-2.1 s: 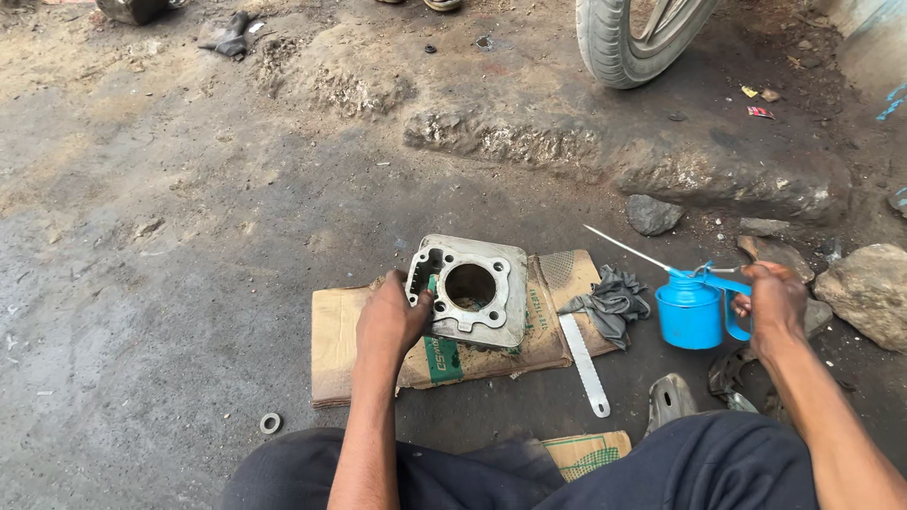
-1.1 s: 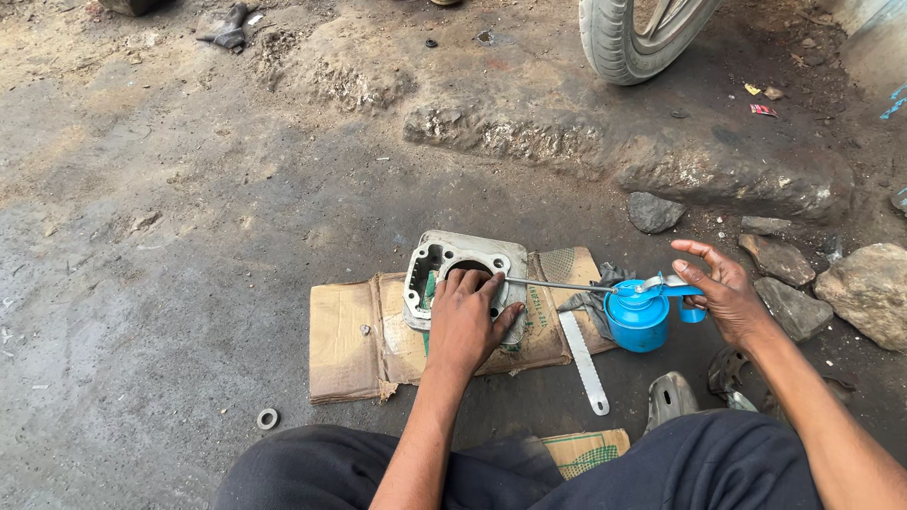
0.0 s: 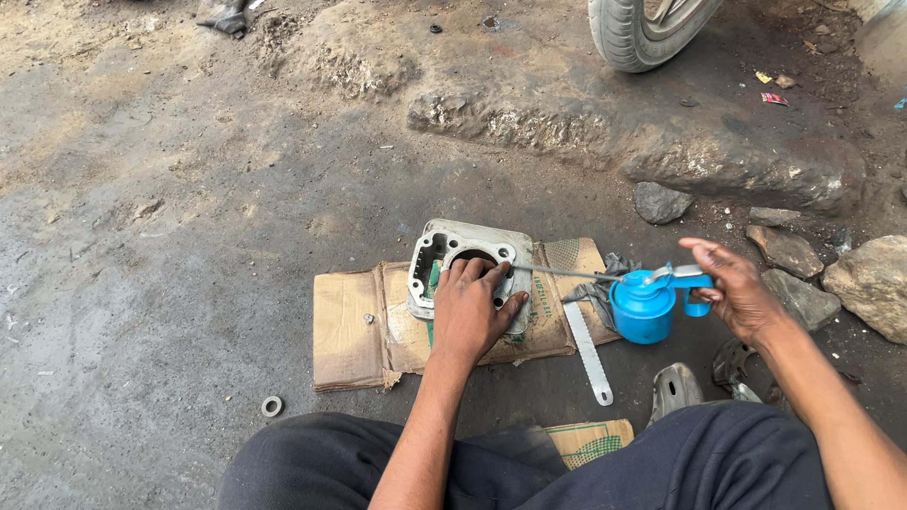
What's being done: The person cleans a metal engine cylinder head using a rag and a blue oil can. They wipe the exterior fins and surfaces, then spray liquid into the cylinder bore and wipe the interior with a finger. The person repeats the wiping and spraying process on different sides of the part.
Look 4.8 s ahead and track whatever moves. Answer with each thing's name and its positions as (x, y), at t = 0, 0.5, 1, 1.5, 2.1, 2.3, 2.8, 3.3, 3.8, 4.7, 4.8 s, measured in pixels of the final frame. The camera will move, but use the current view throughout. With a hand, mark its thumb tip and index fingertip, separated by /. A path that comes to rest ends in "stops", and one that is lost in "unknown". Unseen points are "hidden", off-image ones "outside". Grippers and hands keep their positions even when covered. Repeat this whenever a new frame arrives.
blue oil can with long spout: (643, 307) (674, 287) (657, 326) stops
left hand: (522, 296)/(504, 262) (511, 298)/(508, 280) (490, 312)/(498, 295) (430, 335)/(398, 300) (446, 337)/(431, 275) (456, 337)/(440, 269) (457, 329)/(439, 264) (460, 336)/(437, 262) (464, 336)/(434, 258) (466, 336)/(432, 254) (473, 325)/(436, 253)
right hand: (699, 252)/(683, 245) (716, 267)/(750, 256) (571, 319)/(505, 273) (556, 351)/(487, 298) (544, 355)/(479, 296) (568, 328)/(523, 270) (552, 343)/(523, 293) (555, 301)/(507, 257) (575, 284)/(513, 252) (563, 293)/(502, 253) (571, 303)/(510, 267)

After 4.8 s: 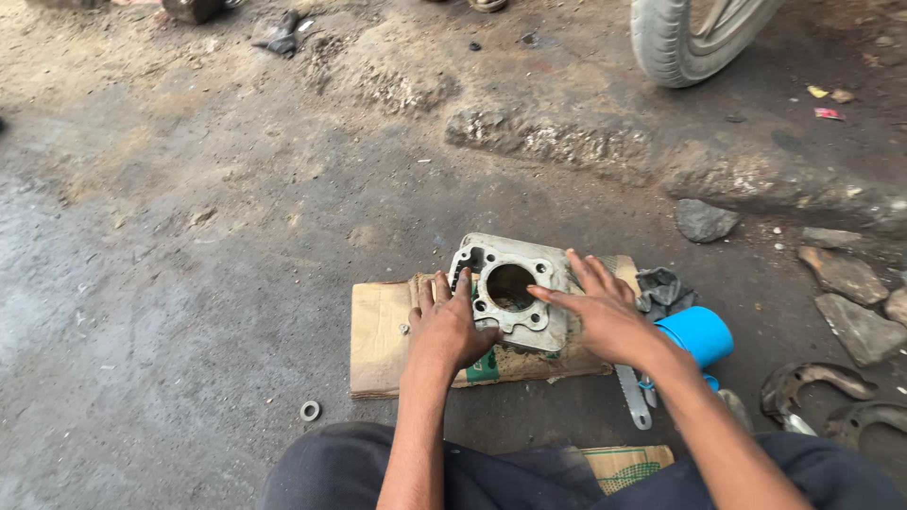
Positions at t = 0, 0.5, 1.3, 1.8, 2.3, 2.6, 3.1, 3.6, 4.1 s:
blue oil can with long spout: (692, 340) (687, 339) (699, 330) (698, 311) (663, 321) (664, 318) (661, 317) (665, 311) (665, 310)
left hand: (497, 338)/(462, 265) (561, 311)/(525, 257) (564, 301)/(529, 257) (569, 296)/(523, 250) (557, 293)/(489, 248) (558, 297)/(486, 251) (560, 295)/(496, 248) (561, 293)/(502, 249) (561, 293)/(503, 248)
right hand: (597, 321)/(535, 282) (633, 381)/(689, 330) (637, 349)/(689, 297) (747, 247)/(778, 237) (670, 271)/(687, 236) (684, 271)/(703, 242) (682, 271)/(707, 241) (674, 277)/(703, 237) (678, 280)/(705, 233)

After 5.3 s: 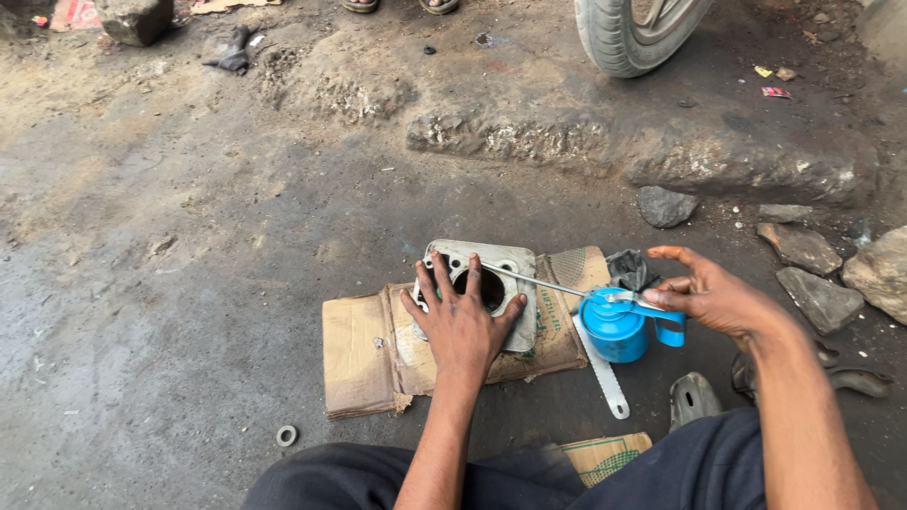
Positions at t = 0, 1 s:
left hand: (524, 299)/(470, 257) (522, 303)/(489, 261)
right hand: (647, 299)/(653, 255) (659, 329)/(632, 295)

